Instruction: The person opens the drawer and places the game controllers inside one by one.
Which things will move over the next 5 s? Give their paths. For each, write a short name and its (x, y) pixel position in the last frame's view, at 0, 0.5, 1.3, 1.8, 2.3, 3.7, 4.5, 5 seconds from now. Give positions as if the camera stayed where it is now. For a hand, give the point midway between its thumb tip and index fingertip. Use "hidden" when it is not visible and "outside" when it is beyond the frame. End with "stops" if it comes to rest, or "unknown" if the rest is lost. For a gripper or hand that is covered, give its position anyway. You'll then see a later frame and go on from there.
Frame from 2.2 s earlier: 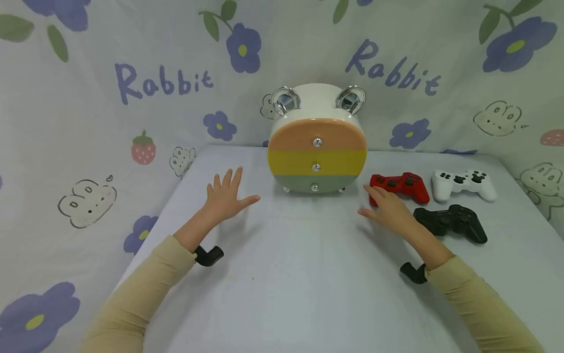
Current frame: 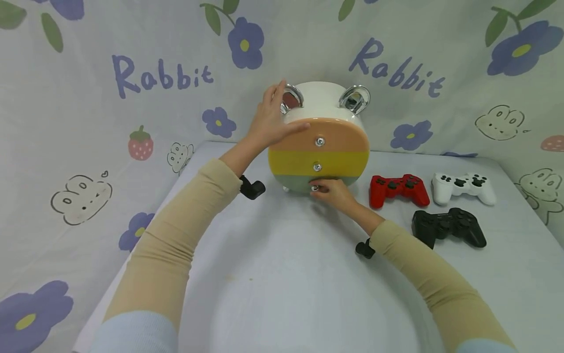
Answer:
green drawer: (316, 184) (316, 184) (316, 184) (316, 188) (317, 192) (317, 204) (316, 211) (316, 215)
right hand: (302, 190) (302, 190) (303, 190) (303, 193) (303, 197) (303, 217) (303, 229) (303, 235)

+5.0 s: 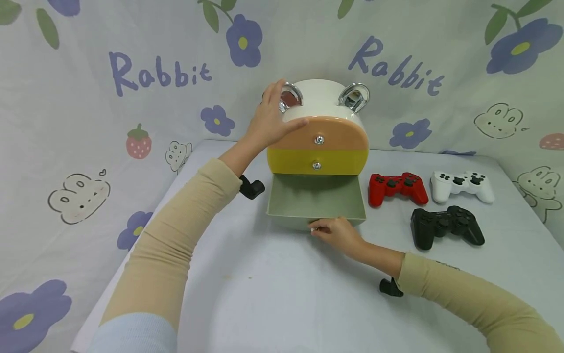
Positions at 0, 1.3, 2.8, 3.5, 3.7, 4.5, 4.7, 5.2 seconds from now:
black game controller: (448, 223) (448, 223) (448, 223) (445, 223) (445, 225) (442, 218) (436, 208) (423, 186)
right hand: (302, 234) (309, 249) (445, 204) (436, 221) (434, 225) (432, 219) (427, 208) (417, 185)

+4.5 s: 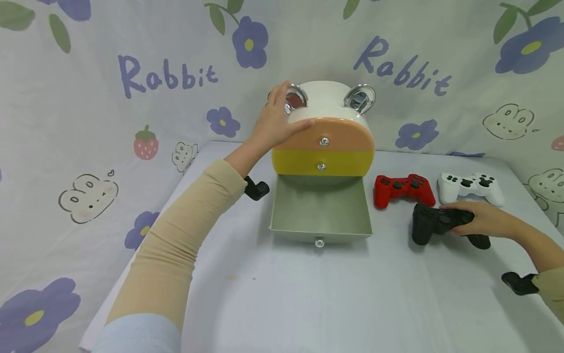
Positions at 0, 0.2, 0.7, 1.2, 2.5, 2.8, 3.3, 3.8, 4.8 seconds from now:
black game controller: (449, 221) (443, 211) (430, 188) (407, 177) (338, 184) (328, 189) (324, 196) (321, 201) (322, 202)
right hand: (439, 221) (434, 210) (424, 187) (399, 176) (329, 185) (319, 190) (314, 195) (310, 200) (310, 200)

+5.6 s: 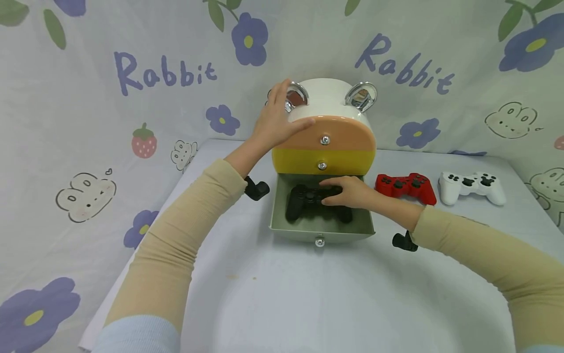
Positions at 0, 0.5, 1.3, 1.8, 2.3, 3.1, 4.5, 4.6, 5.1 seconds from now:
green drawer: (321, 223) (321, 223) (321, 223) (321, 223) (321, 221) (320, 206) (320, 183) stops
right hand: (313, 194) (316, 201) (308, 248) (304, 253) (307, 246) (307, 221) (306, 188) stops

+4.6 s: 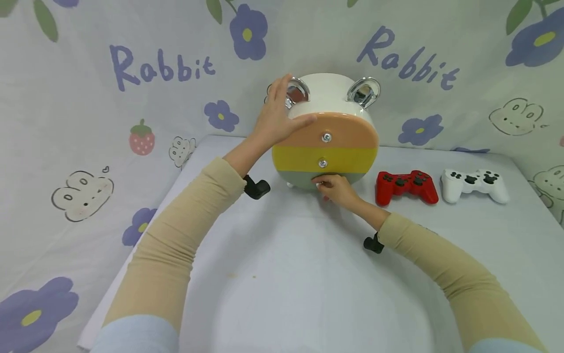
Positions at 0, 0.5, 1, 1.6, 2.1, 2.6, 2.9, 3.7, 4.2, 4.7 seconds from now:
yellow drawer: (324, 160) (324, 160) (324, 160) (324, 160) (324, 160) (324, 162) (324, 167) (326, 177) (328, 184) (328, 188)
right hand: (307, 186) (307, 185) (309, 186) (309, 172) (309, 165) (309, 168) (309, 174) (312, 191) (315, 201) (315, 209)

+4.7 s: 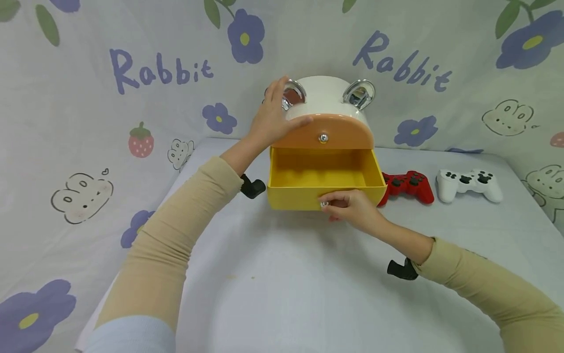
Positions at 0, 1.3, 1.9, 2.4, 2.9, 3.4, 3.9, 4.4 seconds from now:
right hand: (312, 209) (308, 224) (309, 226) (331, 204) (384, 147) (393, 155) (390, 174) (389, 183)

